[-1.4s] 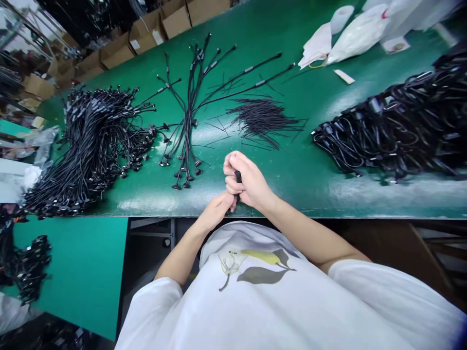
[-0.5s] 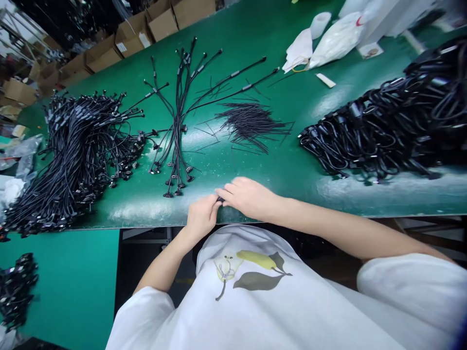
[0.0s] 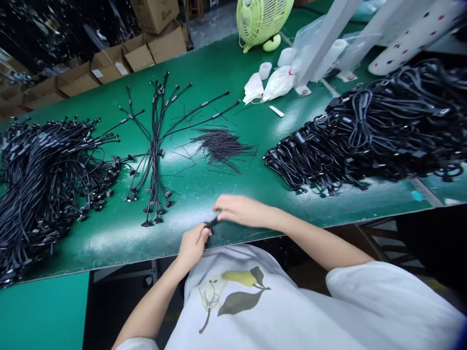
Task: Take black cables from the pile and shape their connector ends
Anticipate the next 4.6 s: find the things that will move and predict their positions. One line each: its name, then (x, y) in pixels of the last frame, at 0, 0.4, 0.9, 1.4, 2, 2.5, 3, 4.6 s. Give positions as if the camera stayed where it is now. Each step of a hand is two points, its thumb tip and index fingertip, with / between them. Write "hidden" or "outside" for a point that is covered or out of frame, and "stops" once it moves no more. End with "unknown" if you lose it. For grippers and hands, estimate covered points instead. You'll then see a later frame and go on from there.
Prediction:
black cable with connectors: (211, 225) (200, 211) (205, 210) (204, 209) (210, 212) (204, 193) (211, 205) (216, 207)
thin black twist tie: hidden hidden (250, 159) (200, 212) hidden hidden hidden hidden
left hand: (206, 226)/(207, 234) (200, 214)/(203, 223) (204, 214)/(210, 215) (202, 215)/(212, 203) (207, 213)/(207, 201) (206, 200)/(206, 193) (215, 219)/(217, 220) (202, 220)/(195, 197)
right hand: (221, 207)/(221, 206) (247, 162)/(250, 161) (257, 169)/(254, 162) (211, 218)/(209, 213) (203, 228)/(211, 221) (202, 203)/(205, 202) (210, 203)/(212, 206) (220, 210)/(217, 202)

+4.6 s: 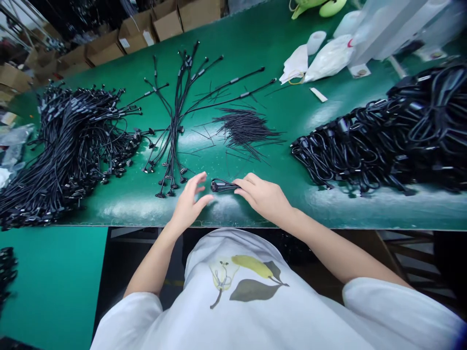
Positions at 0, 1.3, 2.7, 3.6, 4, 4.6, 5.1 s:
black cable with connectors: (182, 116) (182, 116) (197, 153) (175, 177) (200, 182) (200, 197) (220, 196)
left hand: (214, 197)/(210, 175) (154, 164)/(149, 157) (90, 193)/(103, 184) (142, 195)/(155, 194) (192, 198)/(199, 196) (188, 202)/(198, 208) (220, 211)/(226, 207)
right hand: (234, 191)/(232, 183) (288, 144)/(278, 146) (208, 160)/(209, 162) (238, 163)/(237, 161) (207, 207)/(213, 208) (198, 192)/(203, 195) (224, 167)/(208, 187)

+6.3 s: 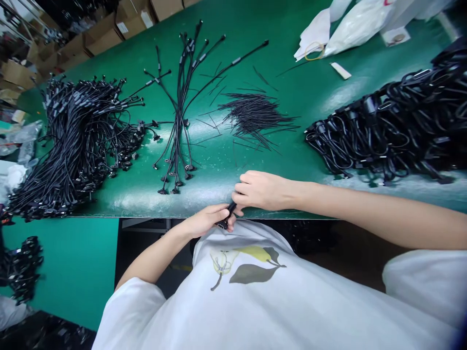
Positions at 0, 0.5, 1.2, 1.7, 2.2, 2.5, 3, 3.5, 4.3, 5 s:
black cable with connectors: (231, 209) (233, 202) (222, 180) (225, 181) (225, 196) (223, 182) (227, 176) (228, 193) (220, 184) (239, 183)
thin black twist tie: hidden hidden (254, 147) (224, 185) (226, 183) (227, 182) (230, 180) (227, 183) (222, 188) hidden
left hand: (233, 209)/(237, 216) (233, 204)/(232, 211) (223, 183)/(227, 189) (222, 186)/(230, 182) (229, 197)/(225, 202) (223, 190)/(227, 182) (228, 192)/(236, 195) (224, 196)/(232, 195) (217, 185)/(226, 180) (244, 192)/(247, 194)
right hand: (235, 203)/(243, 197) (241, 204)/(242, 205) (257, 155)/(254, 157) (231, 192)/(229, 192) (228, 203)/(231, 205) (224, 185)/(226, 187) (230, 175)/(235, 183) (226, 186)/(234, 195) (223, 193)/(239, 204) (235, 154)/(234, 153)

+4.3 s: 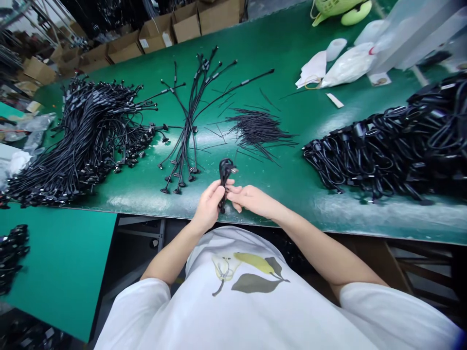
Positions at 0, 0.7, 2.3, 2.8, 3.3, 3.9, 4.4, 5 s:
black cable with connectors: (224, 185) (241, 186) hidden hidden hidden hidden hidden hidden
black cable with connectors: hidden hidden hidden hidden hidden (167, 127) (193, 151) (172, 173)
left hand: (222, 185)/(230, 182) (246, 194)/(247, 197) unknown
right hand: (227, 192)/(240, 207) (240, 158)/(239, 158) outside outside (220, 157)/(211, 156) (179, 70)/(191, 80) (235, 170)/(245, 173) (254, 164)/(251, 166)

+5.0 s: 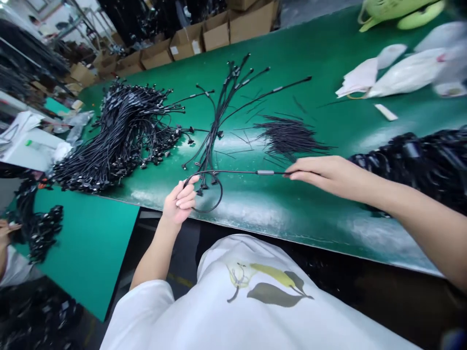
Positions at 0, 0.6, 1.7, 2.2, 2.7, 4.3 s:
black cable with connectors: (201, 174) (199, 170) (251, 198) (261, 203) (262, 205) (254, 192)
left hand: (185, 181)/(194, 180) (189, 183)/(197, 177) (253, 206)/(249, 219) (261, 201)/(262, 212) (262, 201)/(267, 211) (255, 193)/(262, 196)
right hand: (289, 173)/(284, 175) (296, 189)/(296, 192) (249, 184)/(257, 191) (253, 167)/(255, 173) (266, 167)/(260, 181) (258, 206)/(253, 206)

